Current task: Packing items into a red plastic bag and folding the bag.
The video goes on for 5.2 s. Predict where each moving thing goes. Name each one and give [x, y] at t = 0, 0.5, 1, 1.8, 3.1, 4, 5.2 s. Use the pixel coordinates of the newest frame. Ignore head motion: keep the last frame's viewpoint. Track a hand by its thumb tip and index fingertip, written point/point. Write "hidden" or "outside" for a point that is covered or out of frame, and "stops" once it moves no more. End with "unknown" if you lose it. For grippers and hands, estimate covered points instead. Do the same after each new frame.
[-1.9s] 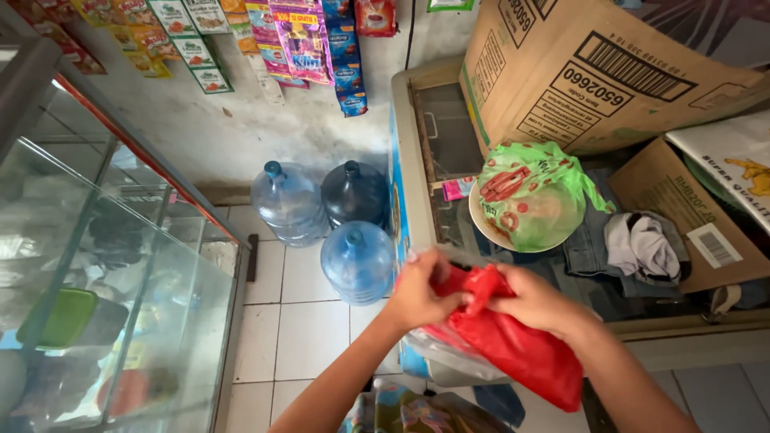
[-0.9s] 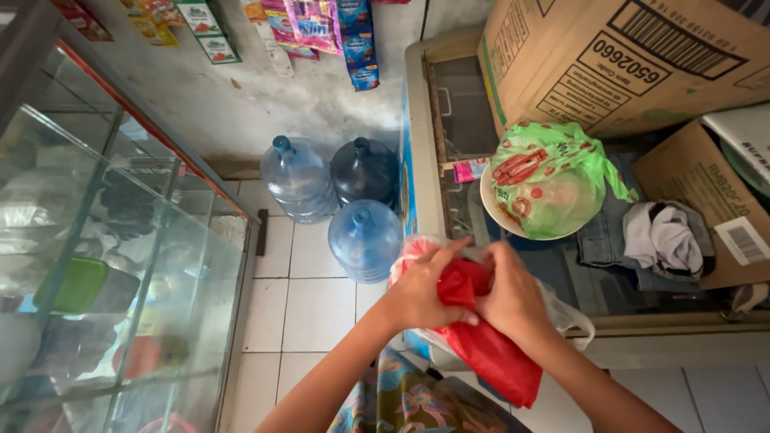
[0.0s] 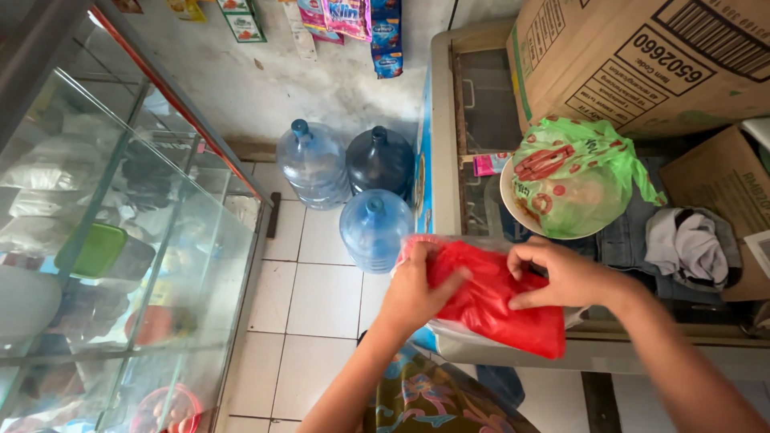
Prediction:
folded red plastic bag: [496, 301] [486, 291] [477, 288] [499, 293] [497, 278] [480, 288] [489, 298]
translucent white bag holding red packs: [463, 334] [465, 331] [481, 329] [484, 327] [478, 326] [482, 331] [510, 316]
left hand: [455, 265]/[433, 253] [463, 270]/[440, 253] [452, 290]/[436, 268] [515, 288]/[517, 283] [500, 288]/[496, 245] [417, 304]/[411, 290] [462, 327]/[468, 292]
right hand: [513, 307]/[519, 280] [518, 338]/[499, 290] [535, 335]/[509, 309] [533, 321]/[540, 236] [542, 330]/[527, 278] [559, 335]/[556, 328] [493, 325]/[470, 263]

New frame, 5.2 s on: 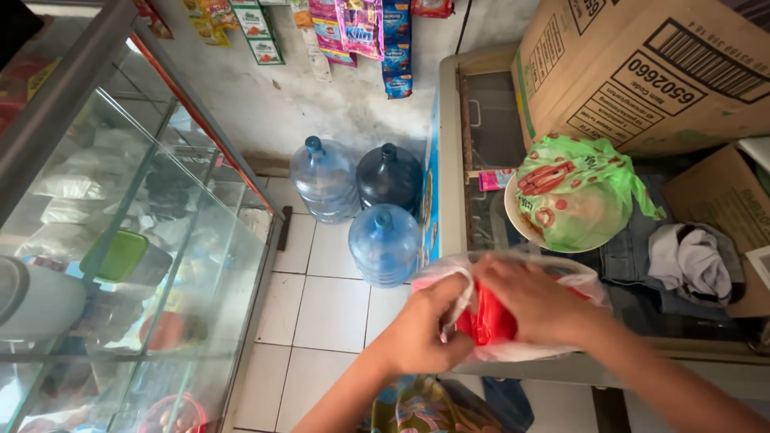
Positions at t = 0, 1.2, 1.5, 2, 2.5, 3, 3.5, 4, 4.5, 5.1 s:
folded red plastic bag: [491, 313] [515, 260] [539, 251] [511, 305] [479, 311] [477, 290] [479, 291] [457, 310] [452, 287] [466, 279]
translucent white bag holding red packs: [511, 331] [518, 312] [510, 312] [534, 335] [522, 328] [504, 326] [511, 324] [508, 327] [494, 321] [481, 323]
left hand: [463, 339]/[469, 305] [470, 307]/[452, 254] [491, 320]/[452, 249] [505, 313]/[466, 268] [451, 335]/[420, 278] [440, 284]/[426, 254] [464, 263]/[460, 250] [419, 277]/[424, 257] [404, 284]/[398, 243] [407, 296]/[401, 275]
right hand: [495, 340]/[473, 277] [562, 273]/[552, 245] [586, 261]/[554, 225] [541, 297]/[513, 269] [523, 292]/[506, 254] [535, 290]/[519, 248] [504, 322]/[472, 254] [495, 297]/[431, 268] [502, 302]/[438, 268] [507, 308]/[501, 272]

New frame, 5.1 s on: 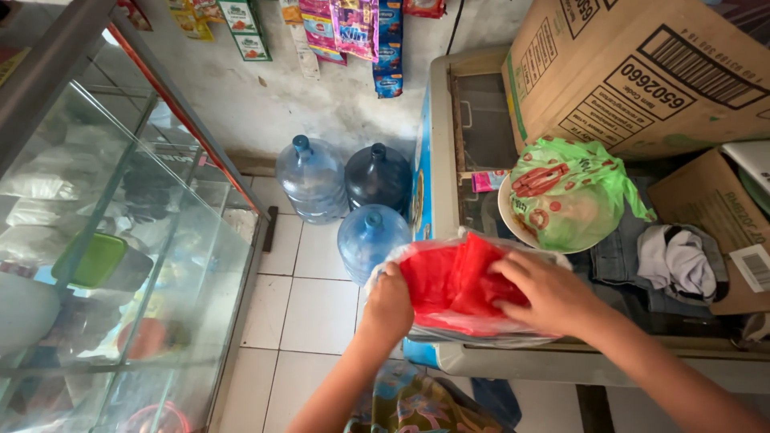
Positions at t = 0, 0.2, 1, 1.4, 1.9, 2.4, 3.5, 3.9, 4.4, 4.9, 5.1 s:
folded red plastic bag: [457, 279] [455, 275] [478, 252] [492, 253] [501, 255] [483, 265] [500, 271] [646, 271] [640, 275] [612, 286] [609, 291]
translucent white bag holding red packs: [472, 322] [470, 323] [481, 306] [489, 311] [489, 308] [489, 313] [501, 319] [601, 320] [631, 328] [628, 327] [617, 326]
left hand: [397, 297]/[391, 276] [432, 315]/[390, 267] [456, 310]/[440, 305] [475, 340]/[488, 281] [465, 343]/[474, 267] [466, 344]/[470, 279] [459, 303]/[421, 259] [559, 324]/[529, 264] [627, 335]/[636, 305] [557, 338]/[575, 325] [526, 316]/[542, 295]
right hand: [497, 307]/[492, 271] [486, 314]/[489, 252] [493, 270]/[521, 237] [506, 285]/[525, 244] [512, 291]/[529, 255] [512, 304]/[526, 262] [519, 312]/[534, 260] [649, 312]/[669, 287] [659, 313]/[685, 293] [636, 326]/[622, 280] [628, 327]/[612, 280]

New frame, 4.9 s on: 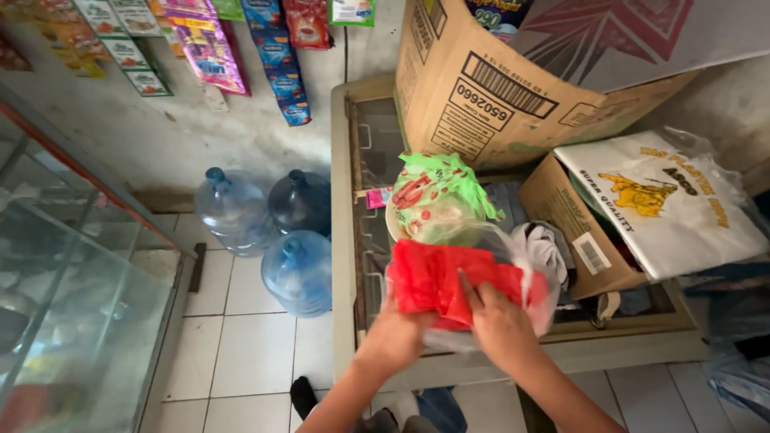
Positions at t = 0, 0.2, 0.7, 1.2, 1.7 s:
folded red plastic bag: [455, 279] [447, 284] [438, 280] [469, 257] [553, 230]
translucent white bag holding red packs: [472, 315] [457, 315] [442, 313] [446, 311] [458, 289]
left hand: [413, 335]/[429, 321] [373, 318]/[386, 296] [431, 327]/[411, 267] [420, 328]/[420, 278] [435, 338]/[472, 280]
right hand: [478, 313]/[461, 273] [472, 315]/[453, 274] [464, 314]/[446, 271] [494, 267]/[495, 267] [560, 242]/[572, 224]

